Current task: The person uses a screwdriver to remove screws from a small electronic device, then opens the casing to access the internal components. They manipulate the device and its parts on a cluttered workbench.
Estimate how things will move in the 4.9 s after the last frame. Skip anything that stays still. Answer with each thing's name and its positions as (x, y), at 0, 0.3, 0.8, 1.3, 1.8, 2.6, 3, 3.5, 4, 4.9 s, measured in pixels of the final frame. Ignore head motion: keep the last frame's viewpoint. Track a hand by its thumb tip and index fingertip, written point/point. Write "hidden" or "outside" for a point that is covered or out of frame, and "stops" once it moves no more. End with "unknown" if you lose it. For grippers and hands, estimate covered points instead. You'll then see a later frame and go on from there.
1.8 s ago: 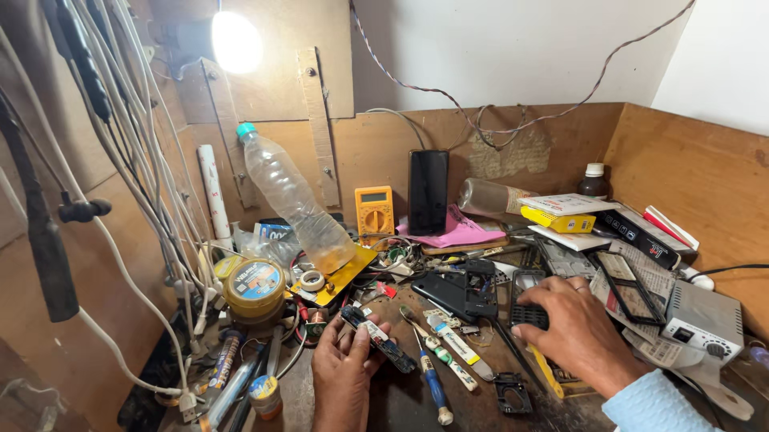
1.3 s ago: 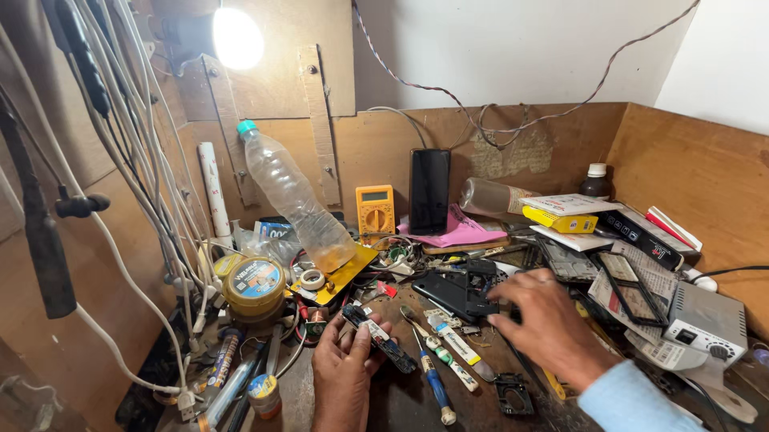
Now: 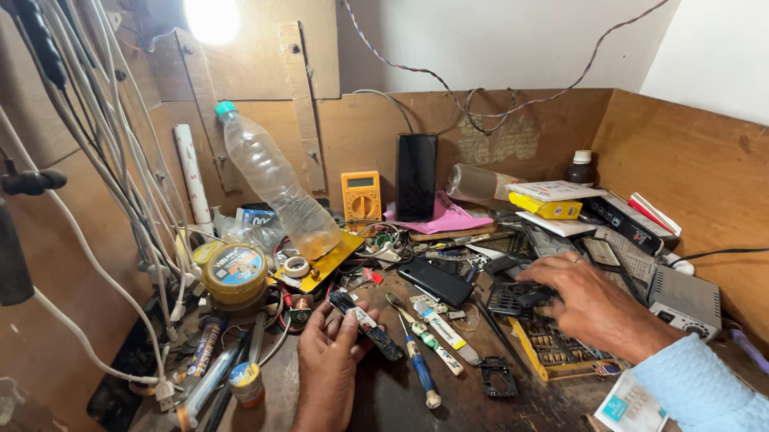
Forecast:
black plastic phone housing: (529, 294) (512, 296) (545, 289) (526, 289) hidden hidden (536, 293) stops
small white SIM card: hidden hidden hidden hidden hidden hidden hidden (403, 308) (413, 312) (432, 320)
right hand: (543, 313)/(518, 277) (503, 325)/(498, 286) (529, 300)/(524, 275) (507, 301)/(510, 275) (464, 271)/(467, 265) (495, 294)/(509, 271) (493, 286)/(507, 276) (412, 313)/(412, 302) (395, 327)/(390, 314) (444, 301)/(433, 308)

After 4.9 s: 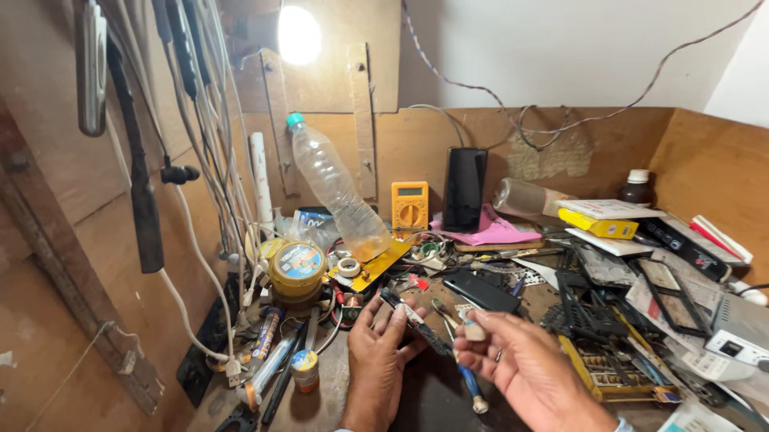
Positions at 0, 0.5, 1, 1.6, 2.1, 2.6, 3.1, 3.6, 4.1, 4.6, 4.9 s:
blue phone circuit board: (416, 322) (427, 305) (436, 303) (436, 347) (427, 328) (409, 328) (412, 332) (415, 336) stops
small white SIM card: (473, 331) hidden hidden hidden hidden hidden hidden (464, 332) (458, 321) (434, 317) (440, 320)
blue-handled screwdriver: (470, 380) (470, 380) (470, 380) (470, 380) (470, 380) (470, 380) (473, 335) hidden hidden hidden hidden
white and green toothbrush: (447, 313) (447, 313) (447, 313) (447, 313) (447, 313) (447, 313) (473, 322) (450, 306) (450, 306) hidden hidden
white and yellow flat blade tool: (489, 332) (489, 332) (489, 332) (489, 332) (489, 332) (489, 332) (476, 320) hidden hidden hidden hidden
left hand: (400, 308)/(392, 292) (426, 302)/(391, 272) (453, 336)/(394, 282) (427, 328)/(435, 327) (415, 323)/(408, 315) (407, 322)/(375, 292) (409, 330)/(380, 291) (412, 331)/(384, 293) (416, 330)/(387, 293) stops
right hand: (486, 314)/(475, 320) (455, 334)/(464, 366) (459, 307)/(470, 326) (440, 338)/(450, 353) (441, 329)/(448, 339) (447, 361)/(469, 338) (472, 342)/(497, 332) (473, 328)/(459, 322) (462, 326)/(458, 324) (440, 322)/(431, 314) (448, 327)/(441, 319)

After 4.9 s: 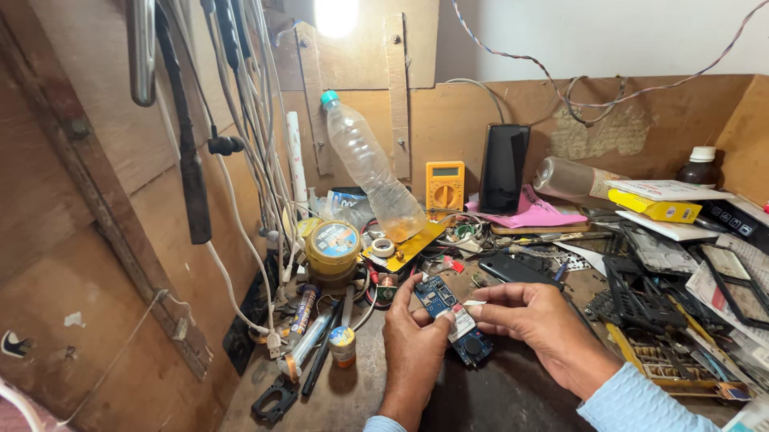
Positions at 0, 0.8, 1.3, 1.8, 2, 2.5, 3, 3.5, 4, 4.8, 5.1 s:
small white SIM card: (473, 304) (474, 303) (475, 312) (456, 296) (452, 295) (452, 295) (450, 295) (447, 296) (446, 300) (447, 303) (454, 305)
left hand: (450, 313)/(423, 275) (452, 314)/(425, 274) (452, 314)/(426, 273) (447, 318)/(430, 276) (447, 316)/(427, 276) (449, 316)/(431, 275) (447, 314)/(429, 275) (445, 315)/(427, 274) (439, 317)/(424, 277) (437, 309)/(432, 275) (442, 311)/(439, 276)
right hand: (482, 311)/(475, 302) (472, 310)/(477, 294) (474, 320)/(476, 297) (455, 303)/(463, 294) (451, 300)/(460, 291) (448, 302)/(460, 294) (448, 303)/(458, 290) (466, 330)/(458, 288) (456, 338)/(456, 301) (455, 338)/(462, 311) (461, 346)/(463, 301)

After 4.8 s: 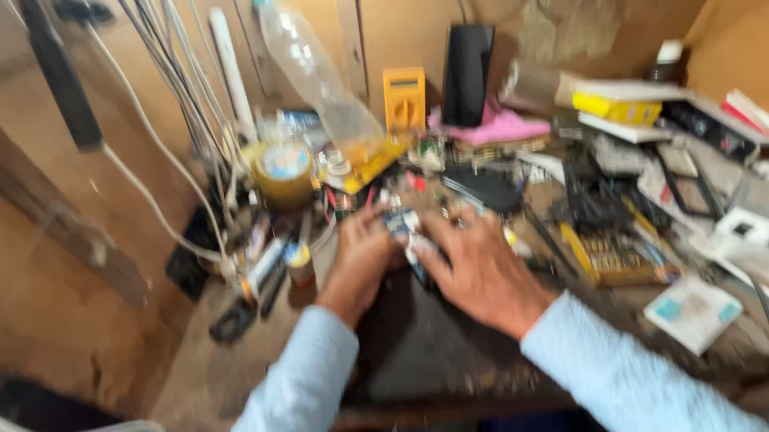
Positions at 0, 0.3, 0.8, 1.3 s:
blue phone circuit board: (412, 244) (417, 240) (425, 240) (420, 230)
small white SIM card: (411, 221) (416, 221) (422, 221) (422, 209)
left hand: (404, 230)/(398, 198) (409, 232)/(405, 198) (417, 230)/(415, 196) (402, 218)/(395, 198)
right hand: (419, 253)/(426, 228) (424, 259)/(425, 217) (423, 255)/(427, 208) (442, 253)/(451, 209)

